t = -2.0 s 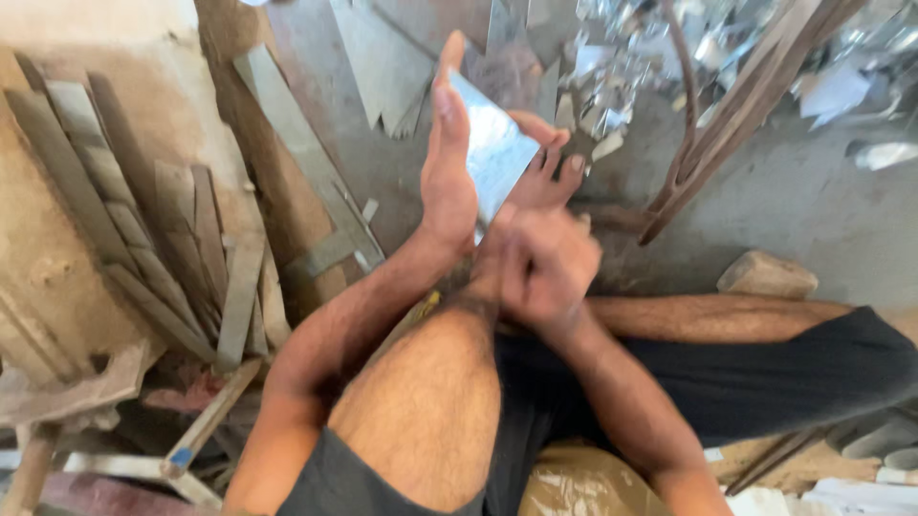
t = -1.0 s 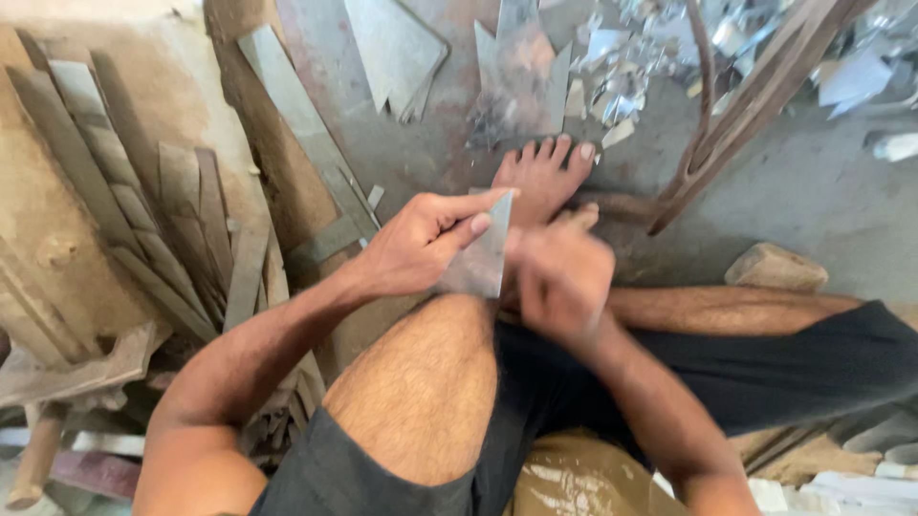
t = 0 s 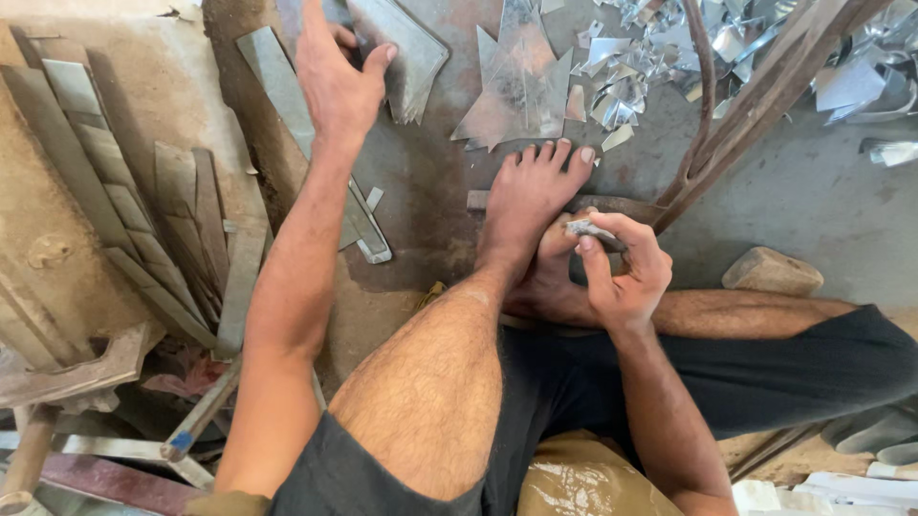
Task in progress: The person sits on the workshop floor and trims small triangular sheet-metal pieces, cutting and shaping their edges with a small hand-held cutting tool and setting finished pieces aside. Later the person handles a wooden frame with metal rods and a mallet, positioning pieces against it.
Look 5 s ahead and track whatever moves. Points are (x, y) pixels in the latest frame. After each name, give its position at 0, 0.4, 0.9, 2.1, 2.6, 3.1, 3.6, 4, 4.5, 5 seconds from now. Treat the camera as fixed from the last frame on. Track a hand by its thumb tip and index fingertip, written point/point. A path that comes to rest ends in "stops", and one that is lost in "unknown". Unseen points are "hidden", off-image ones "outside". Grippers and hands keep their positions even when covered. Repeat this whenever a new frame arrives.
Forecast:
small grey hand-held cutting tool: (588, 231) (573, 203) (571, 169) (506, 273) (520, 273) (597, 228) (594, 225) (577, 200) (570, 172) (492, 225)
triangular sheet-metal piece: (404, 54) (471, 133) (507, 169) (487, 260) (505, 177) (494, 114) (494, 114) hidden hidden hidden
triangular sheet-metal piece: hidden hidden hidden hidden hidden (404, 53) (386, 50) (476, 144) (510, 167) (501, 147)
left hand: (401, 35)/outside (451, 117)/(463, 28) (445, 102)/(472, 43) (494, 228)/(518, 195) (498, 125)/(507, 96) (412, 44)/outside (407, 50)/outside (460, 119)/(469, 38) (449, 99)/(475, 28) (457, 86)/(470, 45)
right hand: (587, 238)/(599, 217) (571, 216)/(589, 191) (546, 199)/(549, 189) (521, 260)/(516, 257) (543, 282)/(543, 277) (591, 234)/(609, 215) (588, 230)/(603, 211) (568, 209)/(590, 182) (556, 198)/(560, 190) (517, 231)/(524, 219)

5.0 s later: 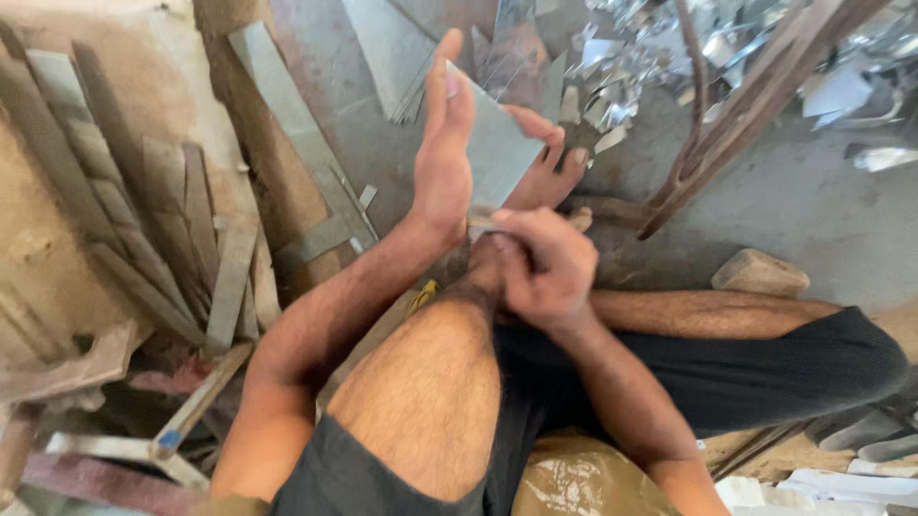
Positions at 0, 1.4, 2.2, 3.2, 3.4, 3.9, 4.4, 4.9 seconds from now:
small grey hand-held cutting tool: (485, 224) hidden (575, 229) (551, 176) (545, 162) (484, 222) (515, 201) hidden
triangular sheet-metal piece: (495, 146) (478, 224) (488, 113) hidden hidden hidden hidden hidden
triangular sheet-metal piece: hidden hidden (372, 37) (491, 155) (490, 165) (492, 145) (481, 260) (481, 261)
left hand: (452, 84)/(465, 43) (488, 169)/(509, 135) (392, 30)/outside (427, 98)/(467, 48) (425, 90)/(460, 45) (449, 93)/(472, 54) (493, 230)/(517, 188) (487, 224)/(512, 192)
right hand: (510, 230)/(517, 219) (514, 287)/(505, 277) (568, 235)/(585, 216) (533, 194)/(532, 182) (532, 192)/(531, 186) (513, 236)/(516, 220) (531, 227)/(529, 219) (521, 246)/(516, 235)

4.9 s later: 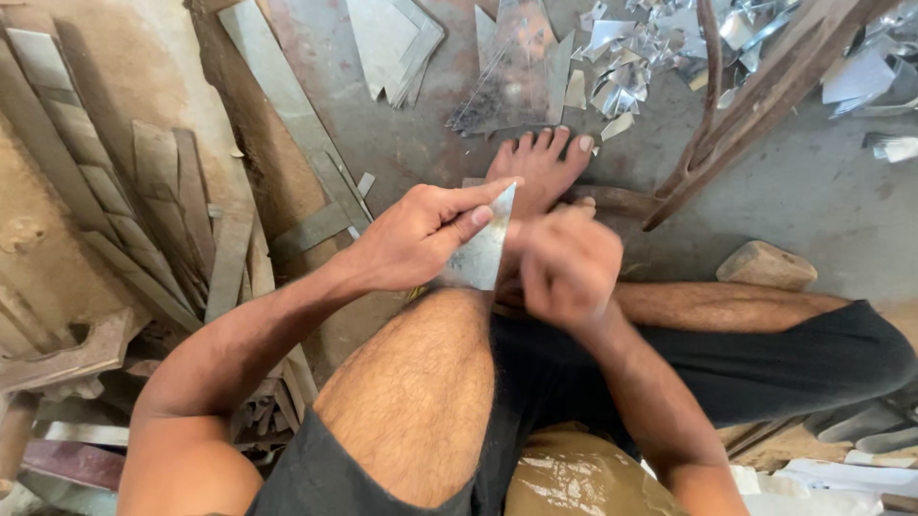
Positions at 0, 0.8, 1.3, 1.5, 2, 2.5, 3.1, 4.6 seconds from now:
small grey hand-held cutting tool: hidden hidden (589, 219) (589, 218) (590, 216) (565, 186) hidden hidden
triangular sheet-metal piece: (482, 251) (477, 230) (491, 100) (491, 100) (491, 100) hidden hidden hidden
triangular sheet-metal piece: hidden hidden hidden (399, 34) (375, 18) (477, 138) (501, 144) (472, 248)
left hand: (489, 214)/(515, 181) (488, 178)/(517, 152) (428, 31)/outside (406, 22)/outside (395, 2)/outside (463, 93)/(489, 27) (432, 78)/(459, 17) (485, 208)/(511, 185)
right hand: (524, 237)/(518, 226) (521, 274)/(508, 268) (584, 227)/(599, 205) (583, 224)/(597, 203) (584, 222)/(598, 200) (559, 192)/(583, 164) (535, 199)/(531, 188) (519, 245)/(507, 233)

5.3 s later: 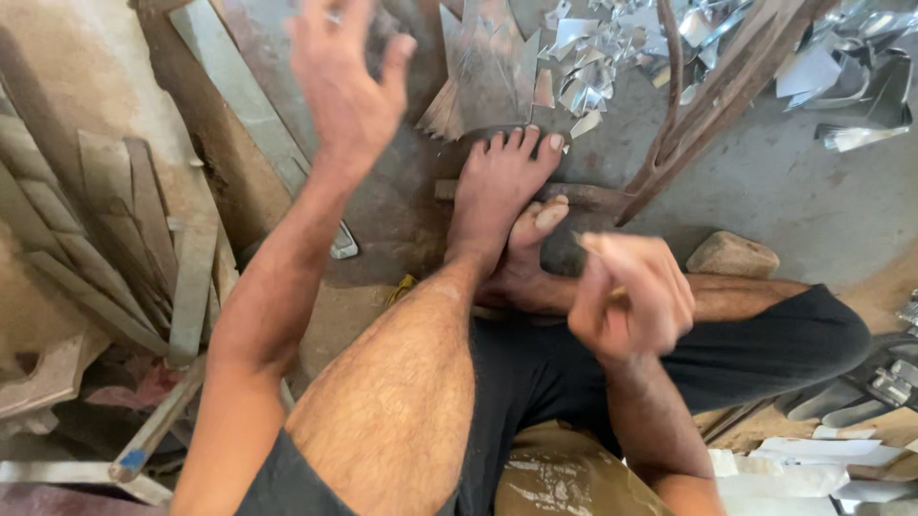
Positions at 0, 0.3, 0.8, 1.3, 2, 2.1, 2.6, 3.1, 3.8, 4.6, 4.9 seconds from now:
small grey hand-held cutting tool: (581, 241) (539, 210) (533, 169) (533, 191) (533, 219) (565, 229) (482, 253) (522, 249) (559, 200) (497, 206) (470, 209)
triangular sheet-metal piece: hidden (342, 14) (472, 134) (470, 136) (476, 142) (489, 199) (463, 251) (484, 136) hidden hidden hidden
triangular sheet-metal piece: hidden hidden hidden hidden hidden hidden hidden hidden (414, 85) (474, 136) (478, 127)
left hand: (421, 53)/(386, 2) (370, 32)/outside (451, 95)/(458, 10) (406, 76)/(408, 2) (490, 116)/(477, 56) (502, 182)/(506, 124) (469, 221)/(495, 186) (469, 105)/(461, 59) (403, 39)/outside (398, 66)/(430, 4) (437, 73)/(452, 34)
right hand: (583, 241)/(585, 229) (553, 221)/(547, 195) (523, 179)/(539, 152) (506, 200)/(504, 201) (525, 232)/(546, 205) (549, 234)/(574, 211) (501, 245)/(492, 236) (538, 254)/(545, 244) (551, 209)/(570, 182) (517, 182)/(513, 176) (497, 223)/(499, 204)

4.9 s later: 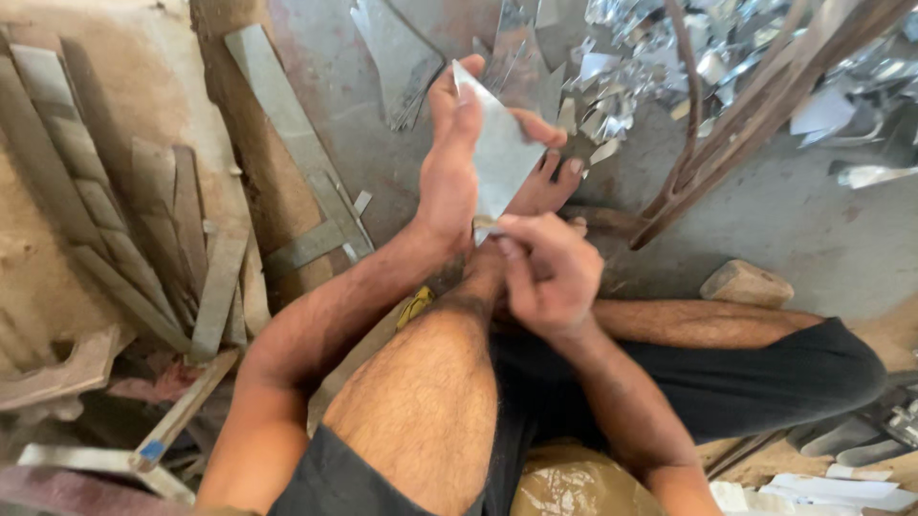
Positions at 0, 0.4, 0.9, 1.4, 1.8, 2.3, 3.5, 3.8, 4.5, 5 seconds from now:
small grey hand-held cutting tool: (489, 225) (526, 228) (562, 235) (593, 242) (585, 232) (584, 232) hidden hidden (480, 289) (543, 258)
triangular sheet-metal piece: (501, 148) (489, 272) (472, 265) (514, 112) (514, 112) (514, 112) hidden hidden hidden hidden
triangular sheet-metal piece: hidden hidden hidden hidden hidden (373, 37) (498, 157) (498, 154) (475, 259) (470, 265)
left hand: (466, 96)/(481, 61) (493, 242)/(517, 209) (480, 232)/(502, 207) (426, 53)/outside (433, 53)/outside (396, 56)/outside (448, 91)/(464, 30) (468, 103)/(479, 64) (486, 229)/(509, 197) (479, 224)/(505, 203)
right hand: (514, 240)/(517, 222) (543, 237)/(550, 225) (511, 275)/(500, 269) (587, 247)/(606, 227) (577, 240)/(594, 217) (575, 237)/(591, 214) (531, 215)/(529, 221) (518, 241)/(520, 228) (507, 265)/(499, 260) (510, 262)/(501, 257)

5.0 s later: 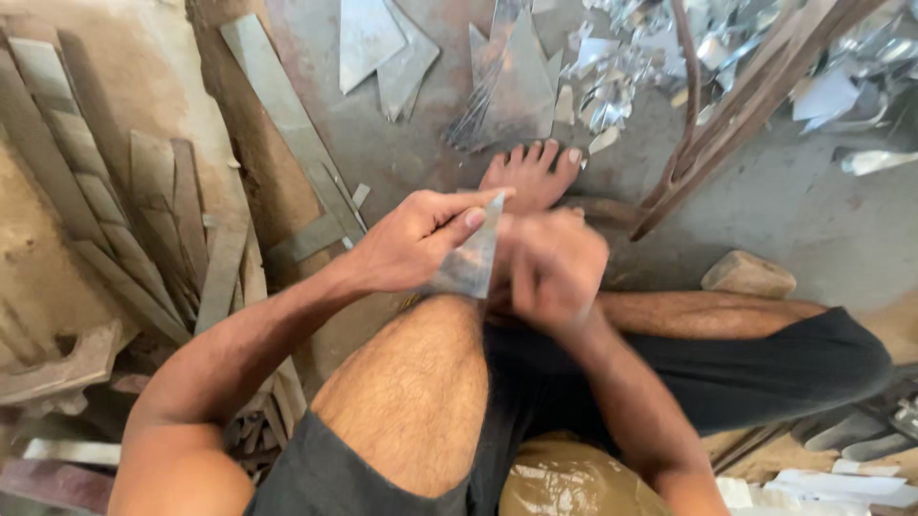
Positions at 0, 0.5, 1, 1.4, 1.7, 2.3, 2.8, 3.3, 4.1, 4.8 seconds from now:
small grey hand-held cutting tool: (543, 249) (595, 225) (574, 194) (496, 214) (524, 224) (569, 239) (523, 265) (473, 292) (586, 222) (555, 177)
triangular sheet-metal piece: (470, 258) (483, 96) hidden hidden hidden hidden hidden hidden hidden hidden
triangular sheet-metal piece: hidden (361, 17) (457, 121) (499, 148) (493, 156) (493, 227) (479, 259) (458, 251) (504, 97) hidden
triangular sheet-metal piece: (366, 36) (366, 36) (366, 36) (366, 36) (366, 36) (366, 36) (366, 36) (366, 36) (346, 18) (498, 151)
left hand: (479, 215)/(505, 195) (405, 29)/outside (447, 106)/(442, 24) (455, 106)/(469, 44) (435, 102)/(454, 42) (498, 218)/(519, 174) (483, 224)/(508, 197) (474, 198)/(500, 174) (407, 19)/outside (486, 106)/(513, 61)
right hand: (510, 253)/(500, 247) (591, 235)/(613, 206) (565, 208)/(593, 174) (524, 216)/(523, 208) (532, 203)/(529, 196) (569, 241)/(586, 222) (517, 244)/(508, 236) (509, 281)/(490, 271) (579, 229)/(593, 206) (542, 193)/(558, 168)

